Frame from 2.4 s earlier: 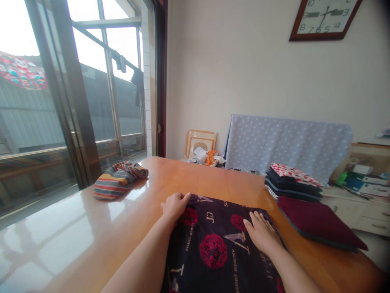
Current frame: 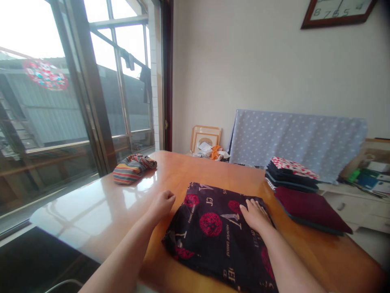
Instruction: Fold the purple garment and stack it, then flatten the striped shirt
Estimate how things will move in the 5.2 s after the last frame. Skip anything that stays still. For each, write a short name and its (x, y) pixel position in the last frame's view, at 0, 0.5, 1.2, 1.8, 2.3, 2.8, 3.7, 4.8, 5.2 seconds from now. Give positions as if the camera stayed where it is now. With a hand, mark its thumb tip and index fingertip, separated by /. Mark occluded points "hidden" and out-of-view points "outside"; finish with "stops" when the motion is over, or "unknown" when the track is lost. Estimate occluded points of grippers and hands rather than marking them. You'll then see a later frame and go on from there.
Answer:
left hand: (175, 198)/(175, 202) (174, 212)/(172, 217) (163, 233)/(162, 240) (166, 237)/(164, 241) (158, 246)/(163, 241) (182, 223)/(187, 218) (184, 238)/(184, 220) (180, 236)/(185, 223) (180, 236)/(184, 221)
right hand: (243, 206)/(248, 201) (243, 207)/(248, 201) (243, 207)/(248, 201) (243, 207)/(248, 201) (243, 207)/(248, 201) (243, 207)/(247, 201) (252, 200)/(250, 200) (195, 180)/(195, 181) (195, 182)/(195, 182)

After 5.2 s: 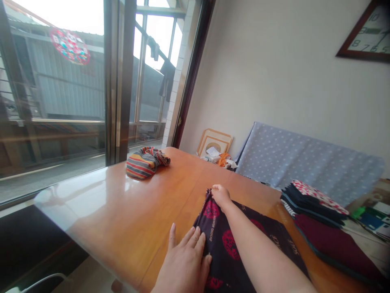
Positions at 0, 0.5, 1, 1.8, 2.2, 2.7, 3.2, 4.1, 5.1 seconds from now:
dark purple patterned garment: (249, 247) (249, 248) (252, 254) (267, 268) (279, 275) (273, 268) (263, 258) (259, 257) (260, 260)
left hand: (211, 256)/(211, 237) (211, 254)/(207, 237) (206, 255)/(206, 239) (206, 256)/(206, 240) (225, 255)/(223, 238) (252, 279)/(238, 241) (254, 280)/(239, 241) unknown
right hand: (213, 190)/(212, 189) (207, 195)/(205, 191) (225, 214)/(224, 205) outside outside outside outside outside outside

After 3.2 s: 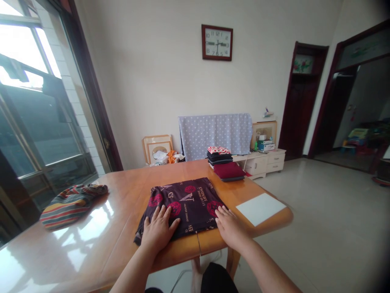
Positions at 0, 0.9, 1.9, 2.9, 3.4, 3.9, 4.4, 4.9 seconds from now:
dark purple patterned garment: (183, 205) (183, 206) (184, 207) (184, 208) (183, 208) (187, 210) stops
right hand: (217, 217)/(215, 209) (220, 220)/(216, 211) (219, 222)/(216, 212) (219, 223)/(214, 215) (214, 196)/(213, 196) (193, 180)/(193, 178) (192, 182)/(197, 180) (200, 179)/(202, 178)

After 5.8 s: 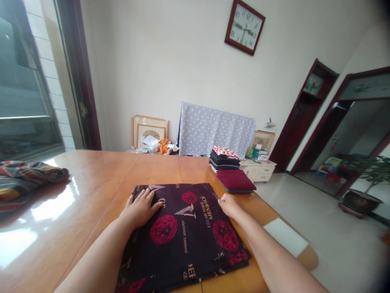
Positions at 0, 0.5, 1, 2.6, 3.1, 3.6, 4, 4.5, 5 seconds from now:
dark purple patterned garment: (182, 229) (183, 228) (180, 229) (176, 229) (177, 229) (179, 228) (179, 227) (182, 233) (184, 237)
left hand: (162, 203)/(156, 192) (162, 203)/(157, 193) (162, 202)/(156, 193) (109, 184)/(118, 185) (143, 184)/(145, 191) (152, 196)/(150, 201) (153, 199)/(151, 203) (127, 241)/(131, 233) outside/(153, 272)
right hand: (218, 201)/(222, 206) (205, 202)/(208, 193) (176, 190)/(182, 181) (125, 205)/(135, 190) (159, 185)/(162, 182) (194, 205)/(197, 195) (196, 205)/(198, 195) (227, 231)/(222, 226) (243, 266)/(235, 262)

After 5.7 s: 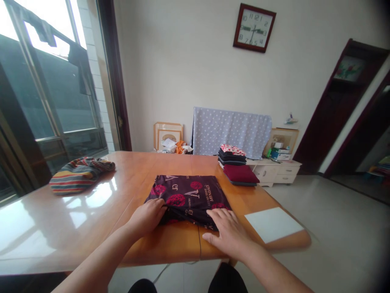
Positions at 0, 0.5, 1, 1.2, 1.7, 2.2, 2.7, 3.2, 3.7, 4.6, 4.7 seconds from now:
dark purple patterned garment: (188, 199) (188, 199) (188, 198) (188, 201) (188, 209) (188, 196) (187, 196) (187, 194) (188, 197) (188, 192) (187, 193)
left hand: (167, 207)/(164, 212) (164, 224)/(167, 216) (159, 217)/(166, 210) (151, 223)/(160, 214) (140, 228)/(150, 222) (159, 182)/(156, 182) (153, 173)/(155, 183) (159, 179)/(155, 178) (151, 173)/(150, 175) (172, 184)/(173, 182) (174, 188)/(174, 184)
right hand: (207, 235)/(207, 213) (212, 209)/(208, 207) (218, 220)/(211, 216) (226, 220)/(217, 214) (238, 225)/(230, 223) (219, 186)/(218, 183) (215, 184)/(214, 185) (216, 181)/(216, 181) (216, 181)/(216, 183) (212, 176)/(211, 180) (205, 178)/(206, 184)

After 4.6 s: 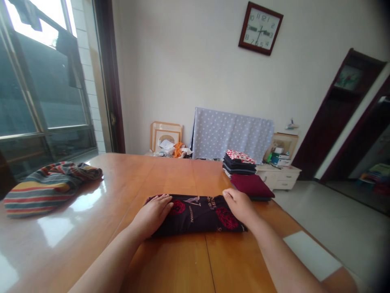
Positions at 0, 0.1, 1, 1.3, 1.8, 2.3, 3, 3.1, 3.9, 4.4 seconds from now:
right hand: (226, 193)/(223, 198) (218, 196)/(218, 204) (226, 209)/(229, 203) (237, 196)/(234, 200) (227, 206)/(227, 201) (228, 196)/(230, 200) (192, 212)/(198, 200) (200, 212)/(205, 201) (184, 202)/(188, 193) (181, 209)/(189, 198)

